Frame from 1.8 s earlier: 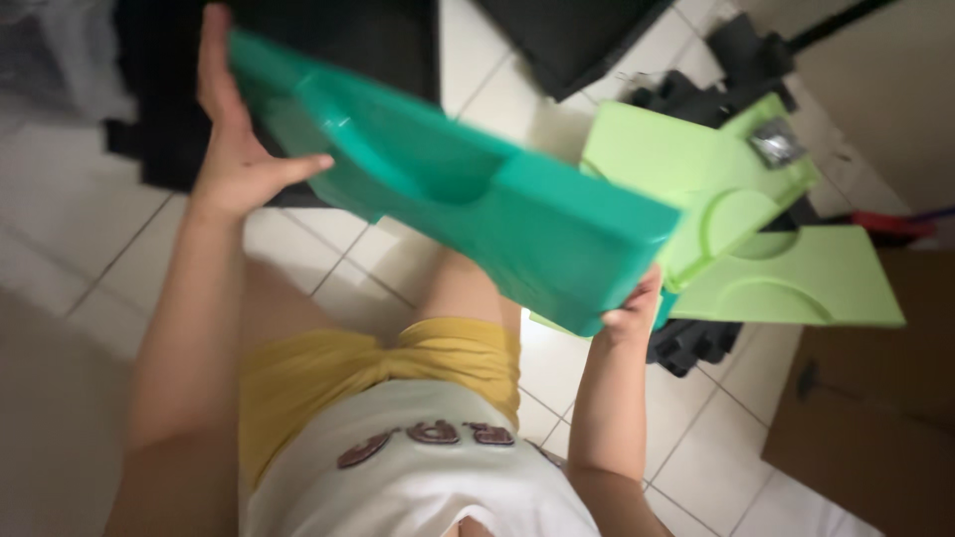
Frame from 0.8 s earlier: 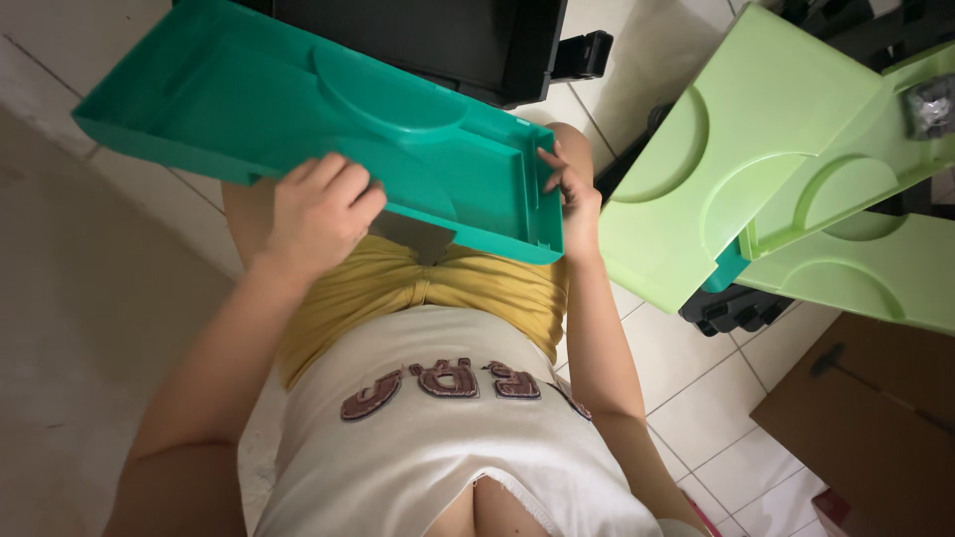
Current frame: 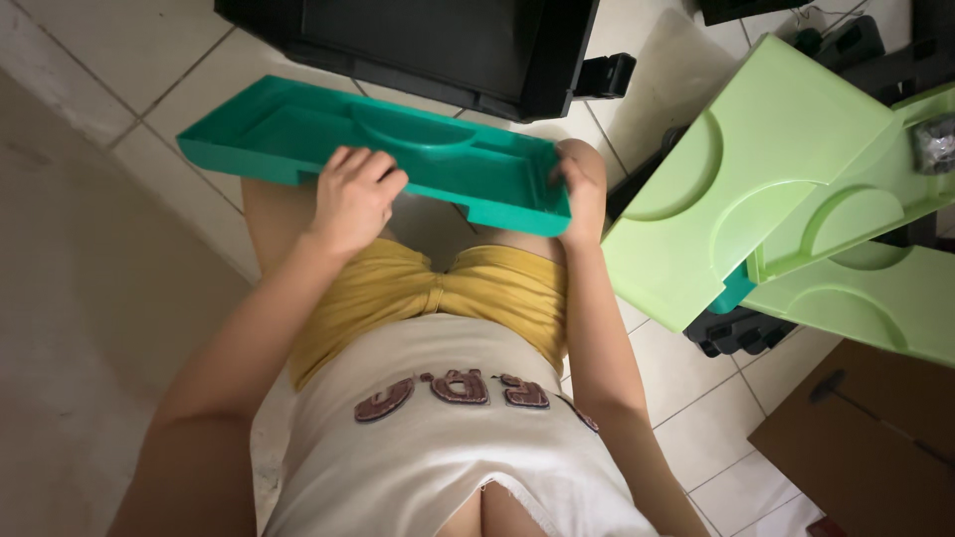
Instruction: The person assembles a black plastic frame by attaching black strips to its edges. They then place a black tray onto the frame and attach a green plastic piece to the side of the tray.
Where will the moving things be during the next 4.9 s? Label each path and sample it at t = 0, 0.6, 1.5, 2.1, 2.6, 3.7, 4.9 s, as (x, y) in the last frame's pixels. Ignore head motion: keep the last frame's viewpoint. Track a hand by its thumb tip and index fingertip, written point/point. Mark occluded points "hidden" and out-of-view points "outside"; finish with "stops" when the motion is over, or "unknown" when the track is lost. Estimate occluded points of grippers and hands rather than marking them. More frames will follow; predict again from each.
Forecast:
teal green plastic drawer front: (391, 154) (371, 122) (358, 87) (399, 95) (388, 114) (430, 141) (479, 180)
black plastic tray: (418, 37) (418, 37) (418, 37) (418, 37) (418, 37) outside outside
left hand: (387, 191)/(394, 186) (376, 157)/(383, 148) (370, 99)/(351, 32) (236, 66)/outside (265, 78)/outside (211, 73)/(231, 53) (327, 85)/(331, 66)
right hand: (553, 184)/(554, 181) (539, 168)/(532, 137) (529, 152)/(566, 107) (545, 165)/(582, 93) (375, 8)/outside outside/(286, 14) (327, 22)/(334, 37)

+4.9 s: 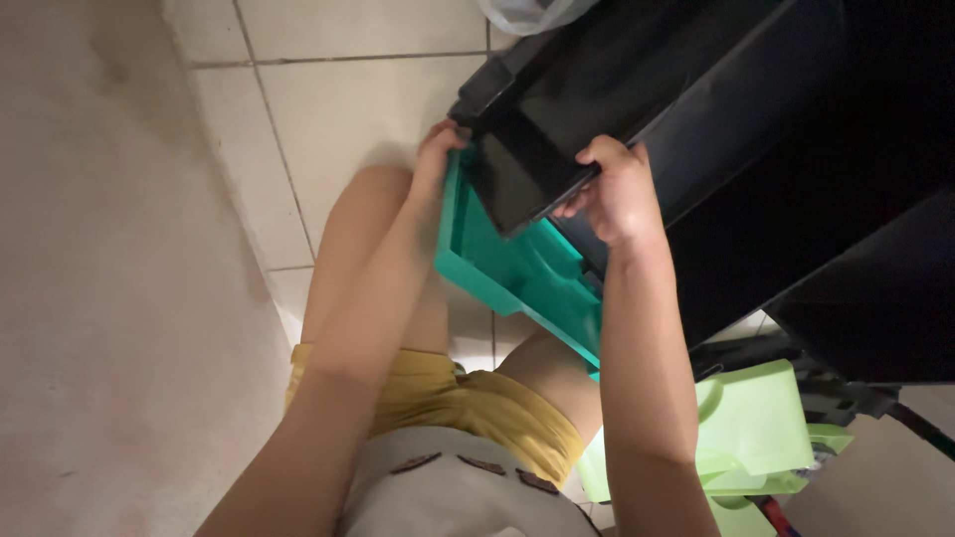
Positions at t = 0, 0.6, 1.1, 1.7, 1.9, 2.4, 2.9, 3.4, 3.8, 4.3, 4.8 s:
teal green plastic drawer front: (545, 276) (558, 281) (557, 270) (556, 260) (554, 262) (544, 265) (530, 272) (525, 270) (527, 267) (534, 267) (550, 300)
black plastic tray: (731, 149) (739, 150) (735, 156) (726, 151) (722, 155) (710, 154) (701, 159) (687, 157) (677, 151) (677, 153) (707, 150)
left hand: (455, 137)/(460, 120) (472, 146)/(472, 121) (457, 137)/(467, 134) (426, 155)/(464, 149) (439, 161)/(476, 151) (446, 191)/(480, 181) (429, 188)/(440, 203) (420, 182)/(430, 191) (426, 180)/(433, 193) (409, 162)/(444, 176) (430, 135)/(474, 137)
right hand: (588, 149)/(576, 157) (596, 128)/(607, 129) (563, 128)/(551, 139) (549, 133)/(534, 137) (546, 130)/(527, 143) (532, 129)/(513, 141) (536, 127)/(517, 145) (525, 127)/(506, 141) (512, 125)/(492, 145) (507, 136)/(491, 150) (565, 185)/(558, 182)

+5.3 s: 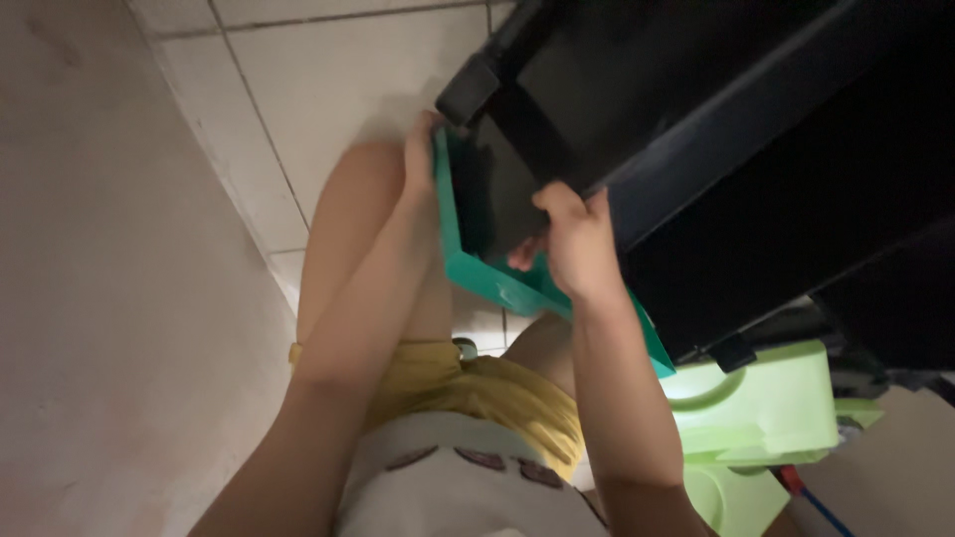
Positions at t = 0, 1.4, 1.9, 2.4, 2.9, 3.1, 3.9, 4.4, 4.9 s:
teal green plastic drawer front: (545, 291) (494, 266) (529, 245) (503, 221) (496, 221) (486, 223) (535, 223) (513, 226) (527, 229)
black plastic tray: (709, 142) (626, 185) (571, 179) (574, 162) (595, 157) (596, 158) (650, 163) stops
left hand: (436, 111)/(461, 121) (365, 133)/(370, 134) (290, 186)/(288, 169) (667, 278)/(642, 248) (642, 271)/(627, 266) (633, 280)/(618, 272) (605, 312)/(649, 270) (611, 316)/(647, 286) (614, 318)/(649, 292)
right hand: (543, 189)/(529, 185) (481, 113)/(478, 117) (532, 235)/(547, 217) (601, 323)/(630, 306) (588, 315)/(613, 305) (586, 315)/(612, 305) (576, 308)/(599, 287) (549, 261)/(542, 247) (571, 261)/(564, 238)

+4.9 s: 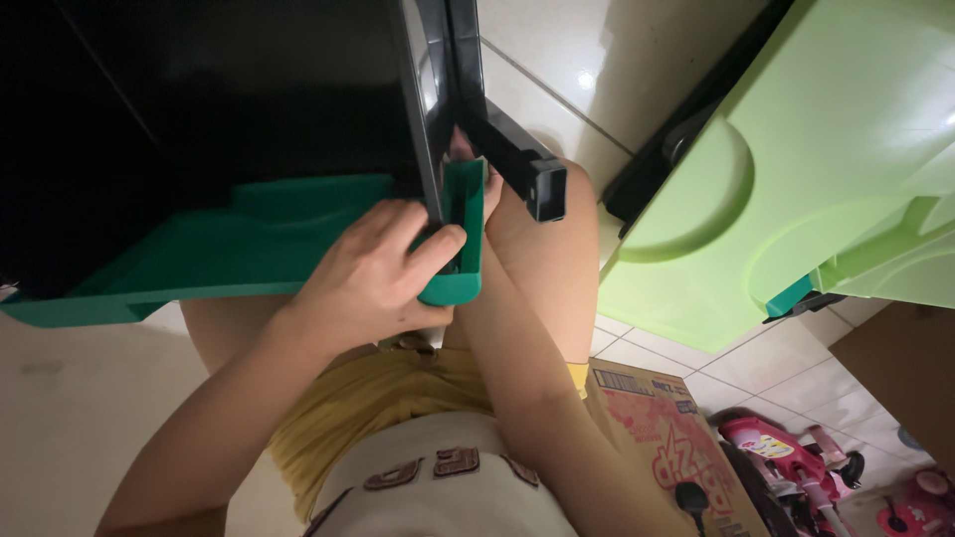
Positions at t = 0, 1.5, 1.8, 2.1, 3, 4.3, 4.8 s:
teal green plastic drawer front: (266, 251) (245, 168) (246, 173) (235, 161) (144, 175) stops
black plastic tray: (224, 90) (224, 90) (224, 90) (224, 90) (129, 14) (165, 20) (159, 23)
left hand: (443, 299)/(458, 238) (287, 198)/(230, 154) (268, 197)/(242, 167) (245, 170)/(216, 132) (390, 177)/(392, 152) (396, 217)/(406, 205) (399, 216)/(405, 206)
right hand: (490, 153)/(458, 129) (408, 187)/(420, 147) (416, 207)/(432, 154) (423, 193)/(441, 148) outside outside outside

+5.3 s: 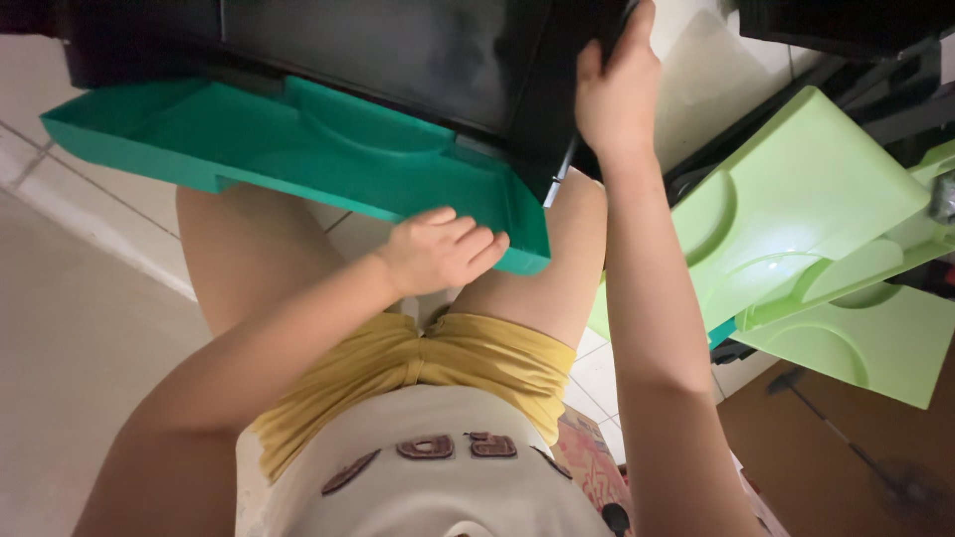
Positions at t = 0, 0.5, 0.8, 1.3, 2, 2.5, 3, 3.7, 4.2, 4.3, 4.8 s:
teal green plastic drawer front: (306, 157) (304, 152) (306, 151) (316, 173) (319, 177) (319, 166) (314, 150) (295, 149) (268, 162) (273, 183) (283, 194)
black plastic tray: (358, 52) (343, 62) (343, 60) (347, 67) (357, 79) (363, 76) (352, 67) (334, 64) (358, 11) outside outside
left hand: (487, 238)/(498, 231) (489, 210)/(505, 196) (488, 207)/(504, 193) (485, 232)/(490, 227) (477, 252)/(483, 250) (480, 231)/(487, 223) (478, 220)/(499, 206) (481, 208)/(499, 186) (433, 213)/(421, 148) (316, 175)/(247, 126) (137, 127)/(98, 85)
right hand: (598, 44)/(635, 1) (562, 77)/(594, 47) (555, 84)/(588, 57) (554, 86)/(590, 52) (553, 112)/(582, 97) (549, 116)/(579, 95) (561, 100)/(603, 59) (527, 140)/(566, 114) (541, 134)/(590, 85) (548, 146)/(600, 86) (253, 80)/(264, 42)

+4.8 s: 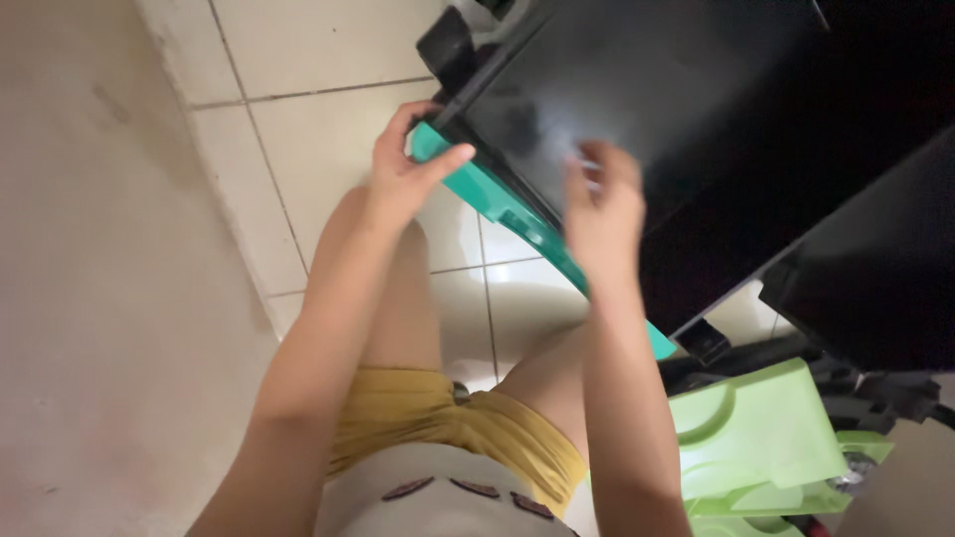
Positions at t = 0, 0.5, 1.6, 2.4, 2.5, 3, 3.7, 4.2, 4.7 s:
teal green plastic drawer front: (537, 239) (504, 225) (501, 249) (503, 253) (503, 249) (507, 239) (515, 239) (479, 194) (399, 196)
black plastic tray: (701, 127) (664, 95) (566, 202) (520, 194) (518, 189) (528, 185) (603, 122) (567, 155) (518, 152)
left hand: (467, 152)/(443, 111) (438, 128)/(420, 109) (413, 154)/(424, 132) (378, 137)/(363, 135) (379, 138)/(367, 144) (388, 131)/(380, 135) (424, 102)/(402, 117) (649, 259)/(653, 210) (613, 255)/(606, 228)
right hand: (577, 165)/(593, 147) (464, 85)/(473, 96) (524, 263)/(544, 246) (608, 340)/(646, 316) (610, 335)/(648, 308) (609, 326)/(651, 295) (604, 329)/(640, 288) (598, 297)/(639, 278) (557, 294)/(539, 270)

